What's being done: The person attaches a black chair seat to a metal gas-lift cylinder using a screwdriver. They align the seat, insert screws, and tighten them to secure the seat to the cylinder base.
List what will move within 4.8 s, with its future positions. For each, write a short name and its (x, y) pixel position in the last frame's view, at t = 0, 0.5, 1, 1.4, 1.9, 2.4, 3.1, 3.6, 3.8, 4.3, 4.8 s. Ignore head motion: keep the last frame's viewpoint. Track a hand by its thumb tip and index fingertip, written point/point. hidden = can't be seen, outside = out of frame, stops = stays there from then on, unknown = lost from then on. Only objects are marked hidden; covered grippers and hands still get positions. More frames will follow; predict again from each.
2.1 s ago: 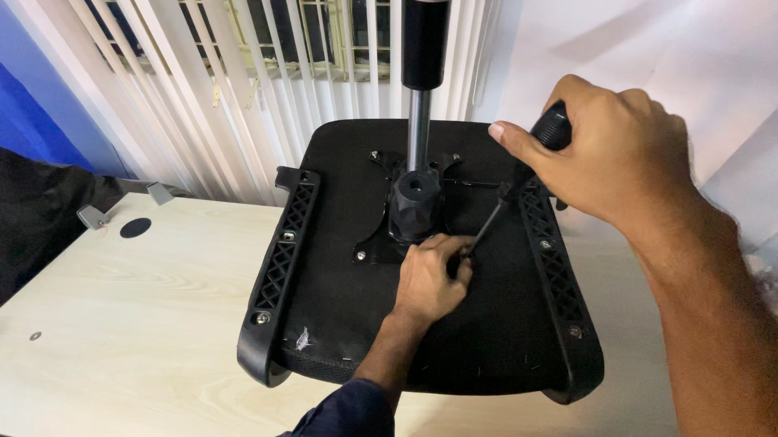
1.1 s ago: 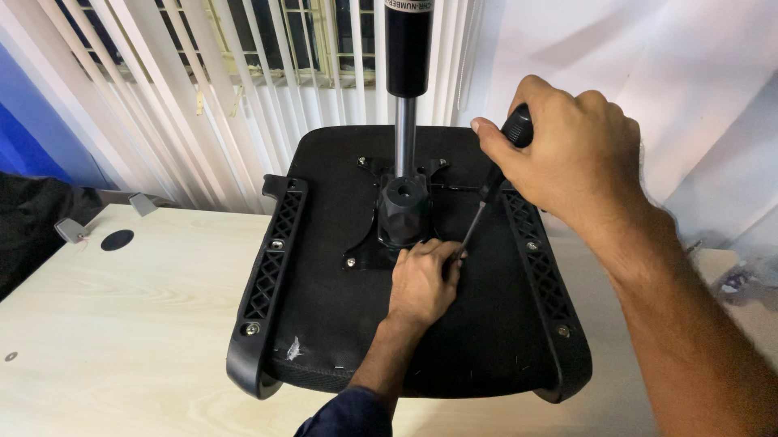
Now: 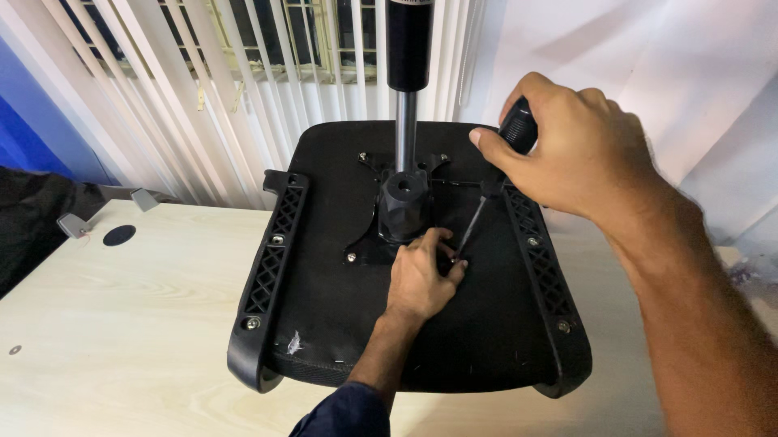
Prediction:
black-handled screwdriver: (492, 183) (499, 181) (503, 186) (600, 174) (618, 206) (613, 253) (583, 264) (568, 274) (568, 297) (544, 342) (530, 379)
black office chair seat with armrests and gas lift: (408, 242) (408, 242) (408, 242) (408, 242) (408, 242) (408, 242) (416, 235) (405, 238) (406, 240) (394, 242) (388, 251)
left hand: (460, 265)/(448, 238) (462, 268)/(448, 238) (459, 268)/(449, 241) (458, 263)/(451, 239) (429, 281)/(417, 251) (398, 293)/(381, 271) (283, 297)/(231, 277) (250, 280)/(247, 309) (247, 263)/(241, 289) (236, 232)/(230, 261) (228, 228)/(217, 250)
right hand: (487, 145)/(519, 126) (495, 147)/(533, 119) (505, 151)/(518, 121) (626, 106)/(665, 92) (694, 178)/(684, 190) (599, 269)/(577, 231) (544, 262)/(563, 281) (535, 270)/(546, 294) (531, 287)/(537, 312) (502, 319)/(506, 337) (493, 348)/(495, 363)

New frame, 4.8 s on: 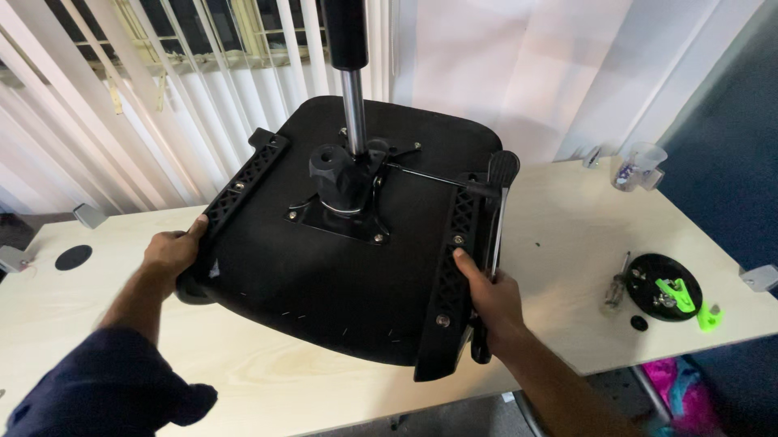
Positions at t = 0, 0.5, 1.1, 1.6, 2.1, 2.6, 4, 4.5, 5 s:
black-handled screwdriver: (492, 273) (542, 168) (493, 138) (501, 152) (532, 193) (540, 198) hidden (453, 126) (470, 128)
black office chair seat with armrests and gas lift: (356, 212) (356, 214) (353, 223) (338, 226) (348, 212) (353, 219) (360, 217) (364, 219) (369, 209)
left hand: (203, 218)/(194, 243) (246, 266)/(223, 312) (281, 291)/(259, 339) (248, 300)/(240, 328) (221, 260)/(213, 290) (225, 266)/(214, 290) (214, 247)/(229, 281) (236, 258)/(215, 299) (237, 234)/(215, 268)
right hand: (461, 255)/(465, 272) (530, 163)/(522, 169) (469, 144)/(482, 130) (468, 159)/(486, 167) (494, 194)/(513, 209) (508, 205)/(526, 220) (447, 153)/(454, 177) (453, 151)/(452, 156) (467, 157)/(476, 162)

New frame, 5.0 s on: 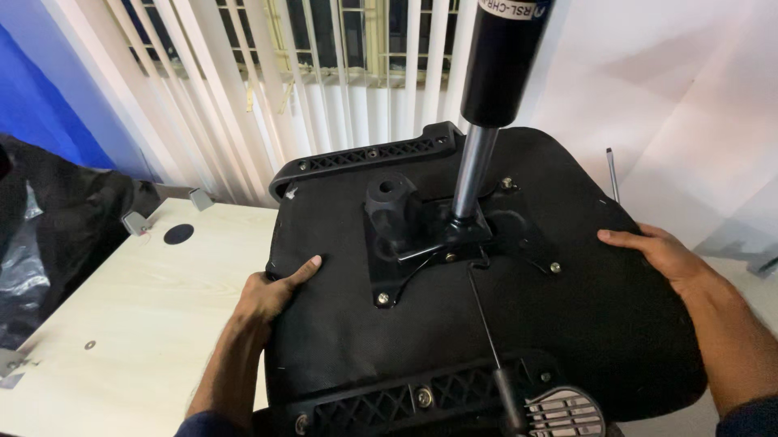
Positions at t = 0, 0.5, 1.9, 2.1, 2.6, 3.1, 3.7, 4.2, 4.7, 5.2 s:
black-handled screwdriver: (616, 198) (686, 258) (747, 359) (752, 368) (721, 408) (726, 339) (679, 326) (713, 386) (694, 402) (696, 358)
black office chair seat with armrests and gas lift: (462, 261) (495, 261) (505, 305) (505, 310) (483, 304) (469, 283) (457, 274) (468, 284) (462, 290) (473, 299)
left hand: (319, 263)/(291, 285) (368, 218)/(345, 235) (361, 340)/(358, 362) (431, 358)/(382, 375) (364, 309)/(360, 292) (344, 282)/(352, 286) (318, 246)/(322, 252) (326, 226)/(333, 232) (277, 278)/(213, 277) (335, 356)/(261, 363)
right hand: (603, 235)/(610, 239) (652, 278)/(653, 296) (689, 356)/(676, 358) (693, 368)/(671, 363) (619, 429)/(602, 399) (696, 305)/(694, 313) (658, 307)/(643, 301) (674, 374)/(643, 357) (661, 380)/(658, 374) (669, 343)/(660, 337)

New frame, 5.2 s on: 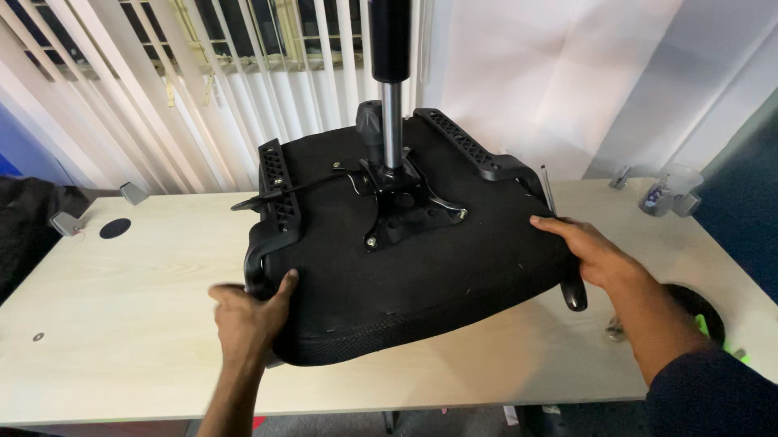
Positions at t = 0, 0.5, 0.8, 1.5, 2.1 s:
black-handled screwdriver: (558, 231) (560, 244) (560, 258) (521, 160) (427, 65)
left hand: (295, 276)/(232, 300) (290, 278)/(282, 306) (278, 260)/(251, 291) (374, 224)/(340, 213) (361, 56)/(331, 44)
right hand: (537, 220)/(539, 226) (541, 238)/(533, 237) (536, 253)/(538, 254) (500, 154)/(505, 136) (390, 50)/(388, 30)

